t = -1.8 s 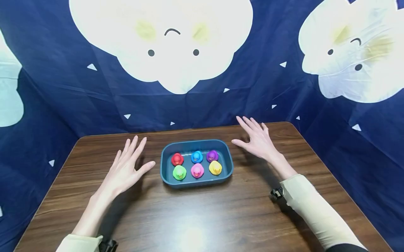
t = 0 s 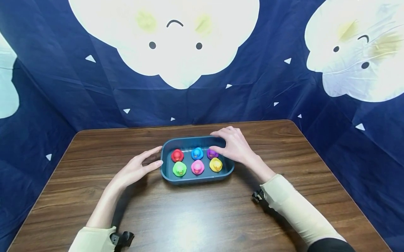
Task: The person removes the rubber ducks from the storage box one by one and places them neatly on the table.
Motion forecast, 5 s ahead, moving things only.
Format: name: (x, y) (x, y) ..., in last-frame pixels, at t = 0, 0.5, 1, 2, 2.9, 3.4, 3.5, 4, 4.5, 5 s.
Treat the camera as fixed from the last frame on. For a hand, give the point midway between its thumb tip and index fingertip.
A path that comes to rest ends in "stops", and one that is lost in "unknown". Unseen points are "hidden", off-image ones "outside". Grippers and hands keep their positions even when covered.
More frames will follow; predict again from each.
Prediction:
purple rubber duck: (212, 153) (212, 153) (213, 152) (212, 152) (212, 151) (213, 149) (213, 148) (213, 146) (214, 144) (218, 142)
right hand: (205, 142) (203, 149) (204, 152) (204, 153) (204, 152) (205, 150) (205, 149) (206, 148) (207, 145) (211, 143)

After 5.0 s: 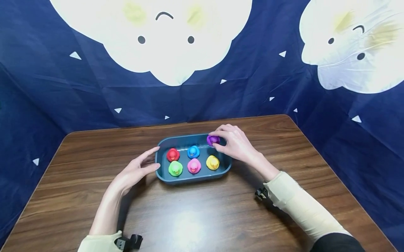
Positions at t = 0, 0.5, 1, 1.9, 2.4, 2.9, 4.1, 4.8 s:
purple rubber duck: (213, 140) (217, 138) (219, 135) (226, 134) (229, 133) (233, 135) (235, 139) (236, 141)
right hand: (206, 141) (209, 138) (213, 136) (220, 133) (224, 133) (227, 134) (230, 139) (231, 141)

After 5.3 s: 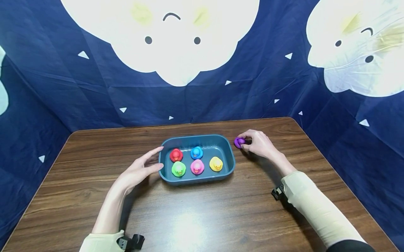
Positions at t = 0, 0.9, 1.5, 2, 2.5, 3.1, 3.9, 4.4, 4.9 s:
right hand: (235, 142) (239, 130) (236, 128) (228, 132) (221, 139) (215, 147) (210, 157) (210, 160) (209, 165)

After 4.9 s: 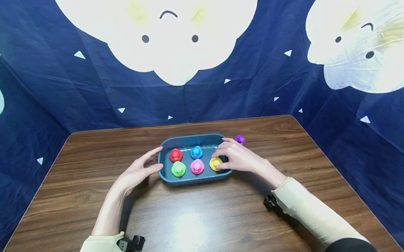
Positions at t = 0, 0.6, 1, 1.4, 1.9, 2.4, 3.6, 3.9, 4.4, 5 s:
yellow rubber duck: (216, 164) (216, 164) (216, 163) (216, 161) (216, 157) (217, 153) (225, 142) (228, 141) (232, 139) (239, 137)
right hand: (209, 164) (209, 167) (209, 166) (209, 164) (210, 160) (211, 156) (219, 143) (222, 141) (227, 139) (234, 137)

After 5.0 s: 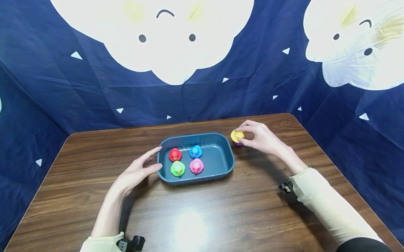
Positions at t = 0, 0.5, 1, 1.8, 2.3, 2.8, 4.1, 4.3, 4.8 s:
yellow rubber duck: (237, 136) (243, 134) (248, 133) (252, 134) (252, 136) stops
right hand: (232, 136) (238, 134) (244, 133) (248, 133) (248, 135) (248, 137) (249, 134) (251, 132) (250, 128)

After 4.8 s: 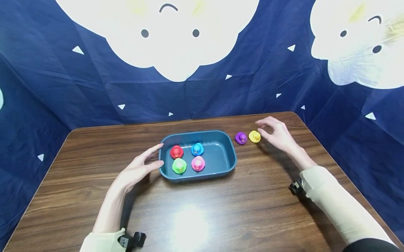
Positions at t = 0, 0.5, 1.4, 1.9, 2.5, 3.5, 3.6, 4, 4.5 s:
right hand: (253, 127) (245, 125) (231, 126) (220, 131) (208, 138) (193, 153) (192, 154) (191, 158) (190, 161)

